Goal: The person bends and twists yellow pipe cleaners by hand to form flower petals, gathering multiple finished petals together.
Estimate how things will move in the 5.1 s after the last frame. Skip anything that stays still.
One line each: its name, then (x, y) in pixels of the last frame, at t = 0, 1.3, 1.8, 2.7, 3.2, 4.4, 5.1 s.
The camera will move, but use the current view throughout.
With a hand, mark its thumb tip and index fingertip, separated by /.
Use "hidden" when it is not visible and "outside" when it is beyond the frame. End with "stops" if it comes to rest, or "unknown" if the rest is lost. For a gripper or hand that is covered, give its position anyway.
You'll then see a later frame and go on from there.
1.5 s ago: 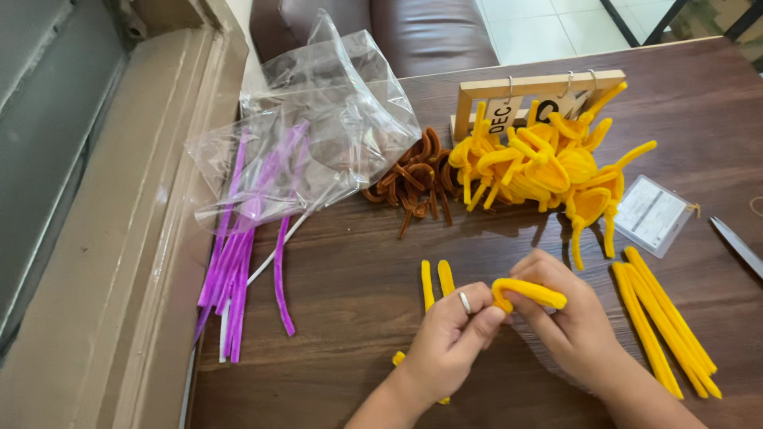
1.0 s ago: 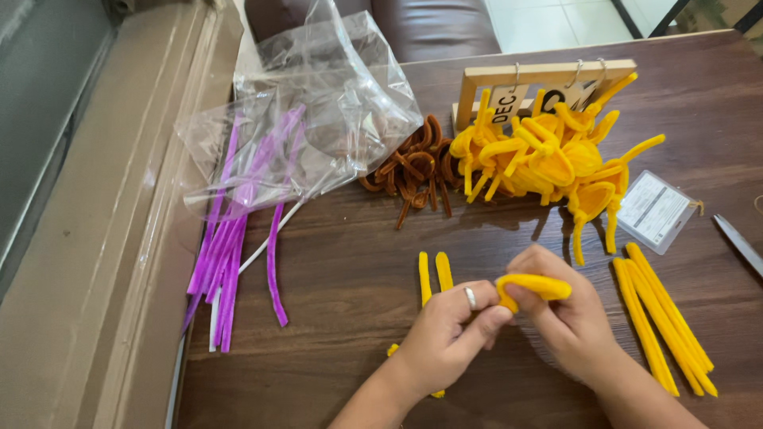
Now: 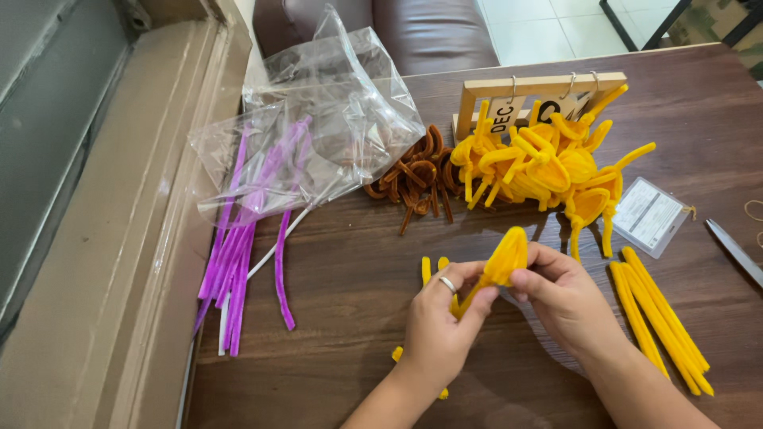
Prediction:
yellow pipe cleaner petal: (505, 259) (514, 287) (511, 284) (523, 114) stops
short folded yellow pipe cleaner: (426, 274) (426, 274) (426, 274) (426, 274) (426, 274) (398, 255) (421, 270)
short folded yellow pipe cleaner: (420, 373) (420, 373) (420, 373) (420, 373) (420, 373) (426, 347) (455, 279)
long folded yellow pipe cleaner: (637, 322) (637, 322) (637, 322) (637, 322) (654, 332) (615, 321) (615, 321)
left hand: (491, 290)/(492, 271) (496, 309)/(506, 302) (496, 307)/(499, 305) (450, 260)/(456, 244) (428, 252)/(438, 239) (397, 235)/(398, 220) (452, 260)/(442, 259)
right hand: (512, 276)/(517, 277) (540, 249)/(507, 275) (504, 282)/(505, 292) (649, 156)/(649, 143) (651, 324)/(650, 319) (430, 347)/(445, 348) (460, 295)/(463, 287)

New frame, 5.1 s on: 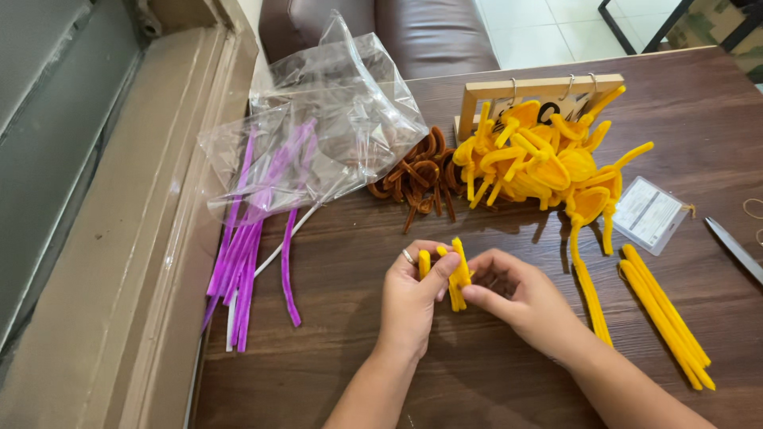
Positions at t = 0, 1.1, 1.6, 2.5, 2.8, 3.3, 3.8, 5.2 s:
short folded yellow pipe cleaner: (424, 266) (443, 278) (451, 277) (458, 309) (451, 293) (455, 289) (458, 286) (448, 287)
short folded yellow pipe cleaner: (458, 274) (486, 266) (491, 282) (510, 253) (498, 255) (483, 280) (505, 248) (464, 269)
left hand: (455, 257)/(445, 256) (476, 275)/(470, 278) (483, 276)/(479, 286) (460, 262)/(470, 262) (441, 256)/(445, 228) (472, 275)/(455, 227) (473, 277)/(482, 270) (475, 271)/(472, 275)
right hand: (463, 291)/(466, 283) (498, 256)/(497, 234) (487, 269)/(498, 251) (525, 234)/(524, 231) (513, 247)/(494, 248) (478, 284)/(478, 283) (529, 236)/(512, 216) (490, 268)/(489, 263)

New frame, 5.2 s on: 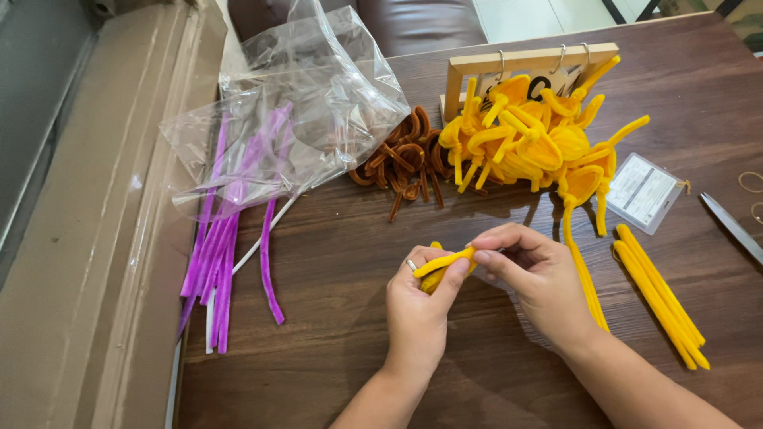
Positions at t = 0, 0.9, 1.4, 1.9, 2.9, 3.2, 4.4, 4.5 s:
short folded yellow pipe cleaner: (434, 280) (443, 277) (475, 267) (471, 270) (402, 222) (431, 237) (453, 247) (462, 253)
short folded yellow pipe cleaner: (451, 261) (470, 264) (479, 262) (474, 266) (402, 219) (431, 234) (453, 245) (463, 251)
short folded yellow pipe cleaner: (436, 247) (436, 247) (436, 247) (436, 247) (448, 258) (464, 251) (477, 271) (492, 259)
left hand: (463, 260)/(460, 264) (468, 262)/(475, 265) (471, 266)/(484, 262) (486, 276)/(494, 285) (406, 228)/(423, 244) (434, 247)/(446, 263) (455, 256)/(469, 272) (465, 263)/(475, 277)
right hand: (479, 257)/(478, 251) (484, 250)/(487, 255) (486, 246)/(492, 256) (483, 248)/(490, 256) (454, 287)/(459, 278) (468, 257)/(459, 241) (485, 245)/(484, 246) (506, 230)/(498, 229)

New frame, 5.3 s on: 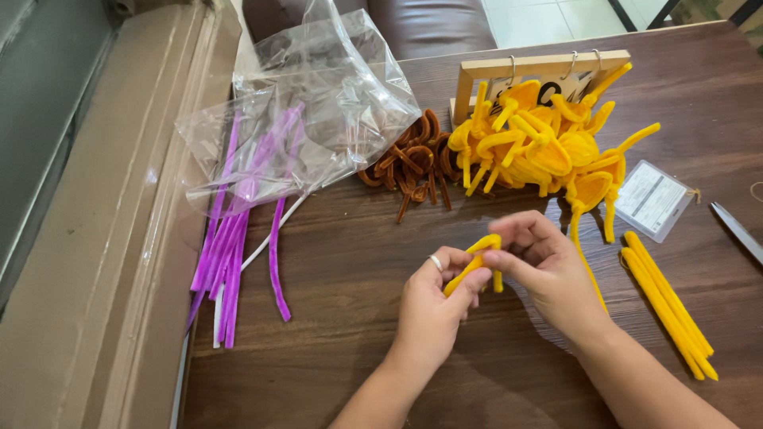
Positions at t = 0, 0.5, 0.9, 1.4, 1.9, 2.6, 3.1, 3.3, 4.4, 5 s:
short folded yellow pipe cleaner: (463, 276) (460, 276) (451, 280) (452, 280) (456, 277) (471, 276) (475, 279) (476, 275) (477, 285) (478, 286)
short folded yellow pipe cleaner: (464, 273) (459, 274) (449, 278) (450, 280) (453, 277) (470, 274) (472, 277) (474, 272) (474, 283) (475, 283)
short folded yellow pipe cleaner: (488, 254) (479, 250) (468, 263) (466, 276) (470, 275) (480, 283) (482, 289) (484, 284) stops
left hand: (484, 272)/(476, 271) (479, 269)/(483, 266) (481, 268)/(481, 266) (481, 268)/(482, 270) (482, 269)/(482, 279) (487, 279)/(497, 301) (489, 280)/(500, 295) (490, 280)/(495, 305) (491, 279)/(510, 299) (464, 266)/(491, 277)
right hand: (487, 257)/(491, 233) (500, 243)/(503, 238) (495, 254)/(494, 252) (485, 257)/(481, 263) (486, 252)/(492, 265) (485, 258)/(494, 269) (484, 258)/(493, 271) (486, 255)/(491, 274) (482, 258)/(499, 270) (491, 247)/(497, 262)

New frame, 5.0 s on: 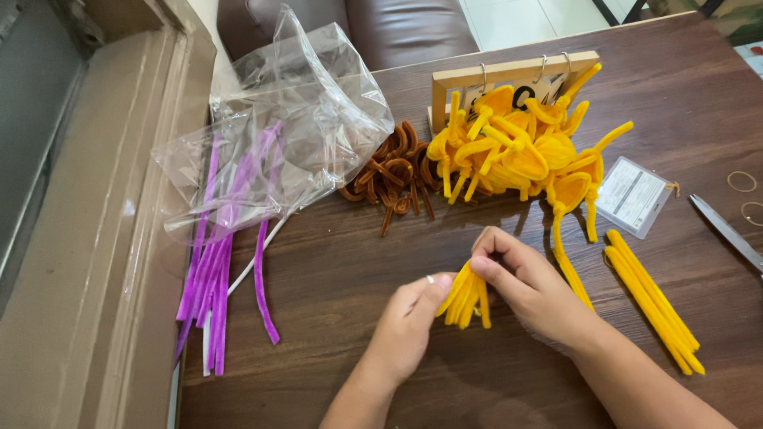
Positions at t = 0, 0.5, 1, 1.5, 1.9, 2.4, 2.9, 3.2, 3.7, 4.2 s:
short folded yellow pipe cleaner: (464, 297) (468, 303) (466, 307) (464, 311) (462, 309) (458, 310) (459, 319) (464, 305) (458, 301) (456, 294)
short folded yellow pipe cleaner: (460, 294) (464, 301) (461, 305) (459, 307) (458, 307) (456, 308) (457, 316) (462, 302) (456, 297) (454, 292)
short folded yellow pipe cleaner: (473, 294) (477, 299) (475, 303) (473, 306) (471, 307) (469, 308) (471, 315) (474, 302) (464, 296) (464, 291)
long folded yellow pipe cleaner: (572, 278) (572, 278) (572, 278) (572, 278) (572, 278) (572, 278) (572, 278) (572, 278) (562, 295) (554, 307)
left hand: (448, 278)/(476, 286) (460, 292)/(460, 295) (460, 309)/(463, 303) (456, 310)/(458, 311) (480, 302)/(474, 323) (479, 300)/(470, 334) (481, 300)/(483, 332) (485, 304)/(481, 323) (474, 298)/(493, 313) (473, 293)/(491, 308)
right hand: (474, 257)/(481, 272) (474, 262)/(483, 275) (468, 268)/(477, 282) (465, 273)/(474, 283) (462, 277)/(473, 287) (464, 276)/(474, 287) (464, 282)/(474, 297) (472, 269)/(478, 281) (506, 243)/(496, 237) (572, 336)/(568, 314)

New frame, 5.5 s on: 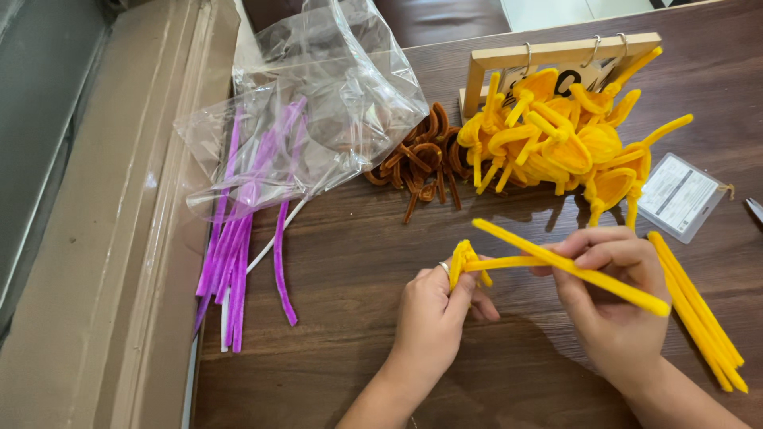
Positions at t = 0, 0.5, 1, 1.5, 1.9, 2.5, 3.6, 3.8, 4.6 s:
short folded yellow pipe cleaner: (463, 262) (435, 251) (451, 261) (451, 257) (480, 273) (496, 287) (513, 314) (512, 317) (518, 293)
short folded yellow pipe cleaner: (460, 261) (433, 250) (451, 259) (451, 254) (480, 272) (495, 286) (509, 312) (508, 314) (518, 293)
short folded yellow pipe cleaner: (469, 257) (437, 245) (455, 255) (454, 252) (483, 269) (499, 284) (522, 314) (522, 315) (519, 291)
long folded yellow pipe cleaner: (570, 267) (515, 299) (494, 276) (462, 258) (467, 249) (533, 233) (543, 220) (544, 216) (555, 217)
left hand: (475, 267)/(487, 291) (447, 253)/(477, 287) (464, 268)/(477, 251) (459, 266)/(470, 254) (483, 280)/(478, 280) (495, 296)/(497, 316) (531, 315)/(533, 361) (533, 316)/(493, 335) (518, 299)/(541, 306)
right hand: (559, 268)/(586, 267) (525, 314)/(542, 317) (499, 305)/(513, 287) (493, 294)/(495, 292) (498, 291)/(493, 280) (514, 281)/(521, 267) (516, 277)/(536, 274) (517, 279)/(538, 274) (518, 271)/(531, 270)

